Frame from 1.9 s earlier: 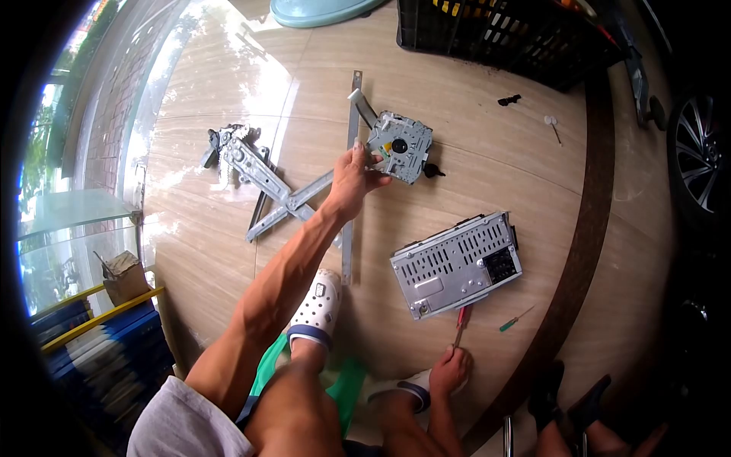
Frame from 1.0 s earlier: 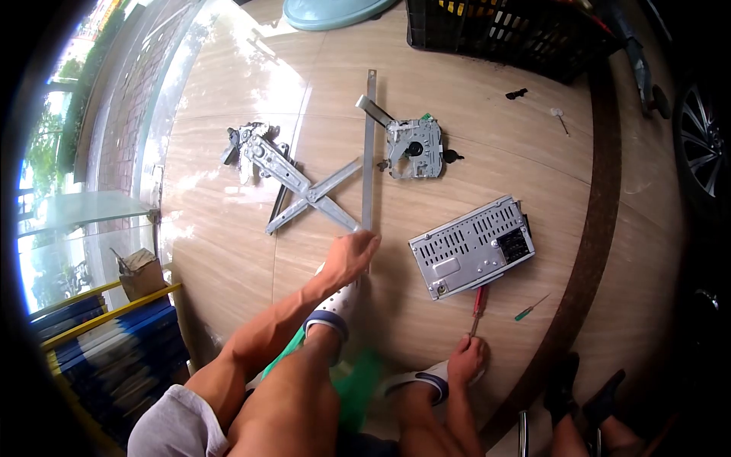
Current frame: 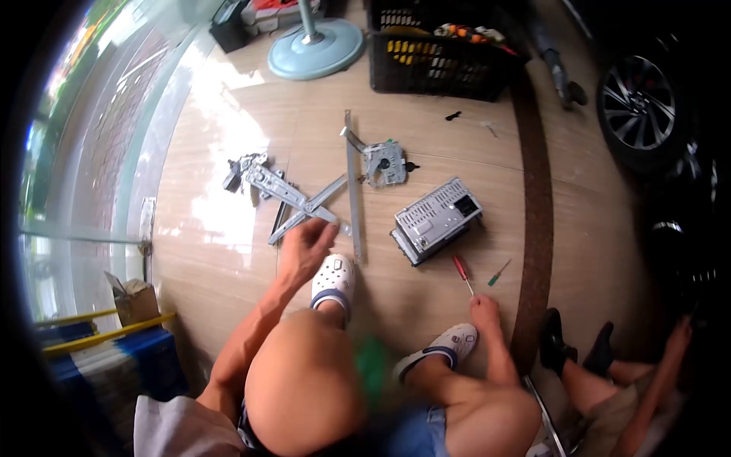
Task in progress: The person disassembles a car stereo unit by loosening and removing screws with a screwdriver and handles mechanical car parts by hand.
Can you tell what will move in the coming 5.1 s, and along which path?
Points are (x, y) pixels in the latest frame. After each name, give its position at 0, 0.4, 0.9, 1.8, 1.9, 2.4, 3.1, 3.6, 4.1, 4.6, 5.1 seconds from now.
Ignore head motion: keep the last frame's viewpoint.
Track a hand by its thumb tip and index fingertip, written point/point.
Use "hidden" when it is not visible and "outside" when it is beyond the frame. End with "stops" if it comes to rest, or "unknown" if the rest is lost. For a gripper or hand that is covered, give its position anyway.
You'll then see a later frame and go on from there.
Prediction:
red-handled screwdriver: (466, 278) (607, 300) (544, 339) (512, 273) (504, 283) (528, 307) (633, 332) (606, 333) (591, 332) (584, 330) (581, 331)
left hand: (335, 224)/(333, 235) (109, 288)/(145, 275) (561, 299)/(533, 236) (498, 246)/(498, 230) (492, 250)/(494, 239) (512, 280)/(522, 271) (441, 266)/(454, 227) (438, 352)/(444, 335) (440, 340)/(444, 321) (440, 337)/(441, 324) (440, 340)/(438, 335)
right hand: (472, 297)/(474, 301) (616, 332)/(606, 344) (588, 383)/(569, 384) (523, 333)/(526, 334) (506, 342)/(517, 342) (515, 310)/(529, 302) (628, 325)/(634, 314) (600, 323)/(607, 316) (581, 325)/(592, 317) (575, 324)/(590, 313) (571, 327)/(586, 316)

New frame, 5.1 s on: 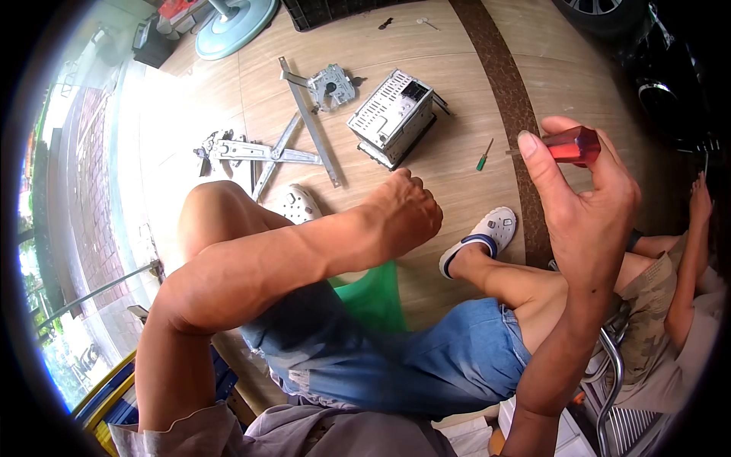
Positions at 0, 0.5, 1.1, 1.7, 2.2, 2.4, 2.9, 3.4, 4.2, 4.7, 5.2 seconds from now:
red-handled screwdriver: (553, 146) (551, 149) (590, 150) (639, 191) (644, 180) (639, 178) (608, 169) (581, 159) (526, 143) (526, 121) (557, 115)
silver car stereo unit: (392, 118) (392, 118) (409, 122) (409, 123) (422, 139) (421, 152) (418, 162) (410, 150) (400, 146) stops
left hand: (417, 222)/(413, 217) (416, 221)/(413, 218) (392, 141)/(378, 103) (407, 137)/(380, 78) (396, 160)/(418, 103) (393, 174)/(424, 122) (391, 178)/(411, 119) (389, 165)/(394, 107) (364, 103)/(370, 58) (369, 98)/(373, 56) (402, 117)/(412, 70)
right hand: (535, 142)/(551, 128) (530, 146)/(545, 133) (574, 146)/(586, 128) (630, 188)/(636, 170) (637, 179)/(637, 170) (633, 175)/(632, 175) (614, 157)/(616, 166) (607, 154)/(604, 156) (500, 151)/(517, 130) (504, 125)/(514, 96) (550, 131)/(536, 107)

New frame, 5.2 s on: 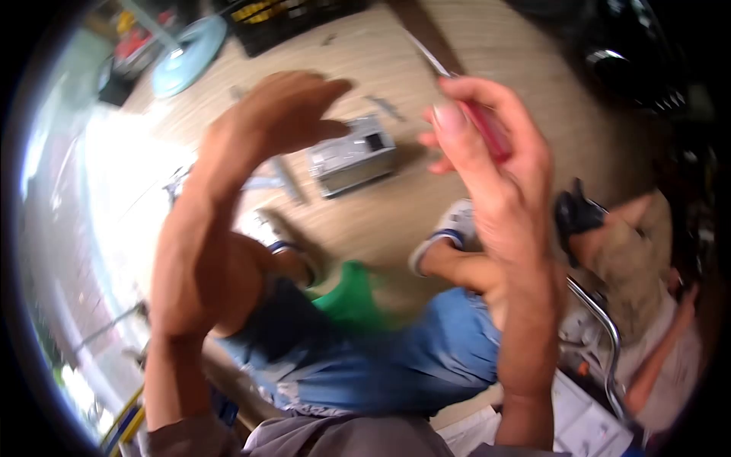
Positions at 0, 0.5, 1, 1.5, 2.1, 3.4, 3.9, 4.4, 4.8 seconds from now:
red-handled screwdriver: (459, 91) (661, 201) (665, 208) (629, 148) (456, 107) (468, 122) (446, 118) (437, 120) (435, 123)
left hand: (340, 126)/(346, 83) (353, 143)/(366, 95) (363, 154)/(379, 110) (376, 157)/(385, 112) (434, 69)/(421, 48) outside/(395, 14) outside/(381, 7) stops
right hand: (447, 105)/(443, 90) (680, 201)/(674, 190) (677, 215)/(666, 203) (610, 128)/(590, 116) (430, 138)/(438, 125) (451, 136)/(473, 120) (430, 143)/(453, 98) (421, 145)/(446, 107) (417, 147)/(440, 112)

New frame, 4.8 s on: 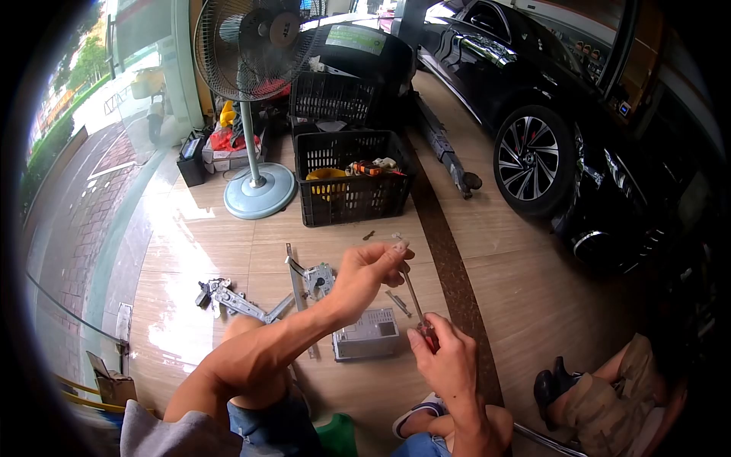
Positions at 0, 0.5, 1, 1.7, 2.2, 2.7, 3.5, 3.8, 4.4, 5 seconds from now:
left hand: (403, 247)/(411, 259) (411, 257)/(417, 264) (417, 266)/(422, 272) (436, 308)/(437, 309) (436, 308)/(435, 309) (436, 308)/(436, 310) (437, 303)/(436, 306) (433, 292)/(435, 295) (430, 286)/(432, 286) (426, 278)/(428, 276)

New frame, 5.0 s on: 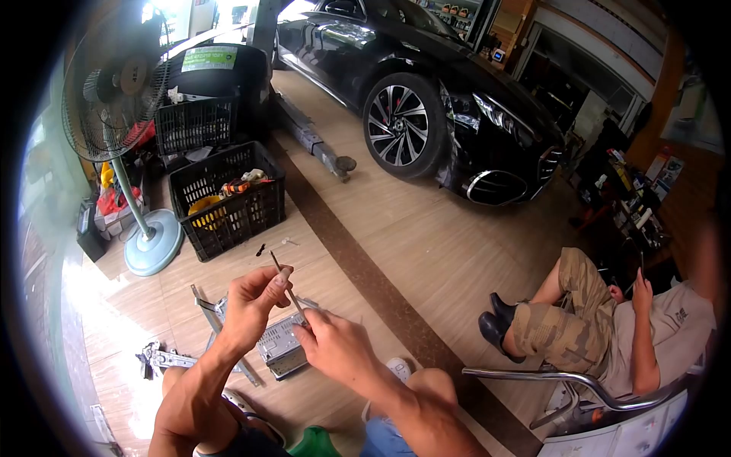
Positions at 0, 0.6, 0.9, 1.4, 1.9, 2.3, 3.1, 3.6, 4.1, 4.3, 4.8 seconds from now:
red-handled screwdriver: (303, 315) (301, 320) (299, 321) (299, 322) (297, 320) (295, 326) (292, 294) (318, 278) (320, 283) (319, 286) (320, 295)
left hand: (284, 277)/(291, 273) (270, 268)/(280, 263) (262, 262)/(272, 257) (262, 261)/(270, 259) (261, 262)/(269, 264) (261, 263)/(267, 265) (226, 240)/(232, 250) (248, 248)/(254, 255) (266, 261)/(269, 260) (268, 256)/(270, 257) (278, 268)/(270, 258)
right hand: (298, 328)/(307, 321) (297, 330)/(306, 323) (296, 331)/(306, 327) (295, 332)/(304, 325) (294, 334)/(303, 326) (292, 334)/(302, 329) (300, 310)/(307, 299) (336, 281)/(333, 277) (335, 287)/(338, 284) (334, 290)/(338, 284) (326, 295)/(329, 295)

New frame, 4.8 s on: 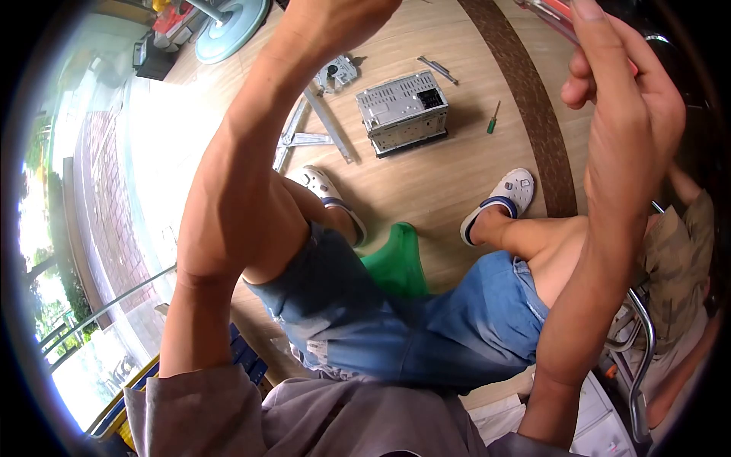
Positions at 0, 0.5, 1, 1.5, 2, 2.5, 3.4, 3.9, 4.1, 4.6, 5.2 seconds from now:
red-handled screwdriver: (548, 10) (504, 27) (477, 36) (419, 97) (391, 85) (365, 88) (368, 89) (354, 92) (358, 93) (378, 61) (451, 67)
left hand: outside (493, 48)/(493, 16) (463, 64)/(462, 42) (383, 68)/(368, 55) (342, 44)/(346, 43) (327, 29)/(337, 33) (357, 40)/(356, 26) (352, 43)/(346, 38) (356, 43)/(350, 37) (339, 34)/(338, 16) (380, 45)/(380, 33)
right hand: (578, 12)/(561, 22) outside/(524, 20) (485, 14)/(492, 26) (425, 91)/(434, 83) (386, 81)/(399, 73) (359, 85)/(374, 79) (365, 90)/(376, 82) (347, 88)/(359, 83) (355, 97)/(367, 90) (380, 66)/(386, 56) (453, 67)/(456, 59)

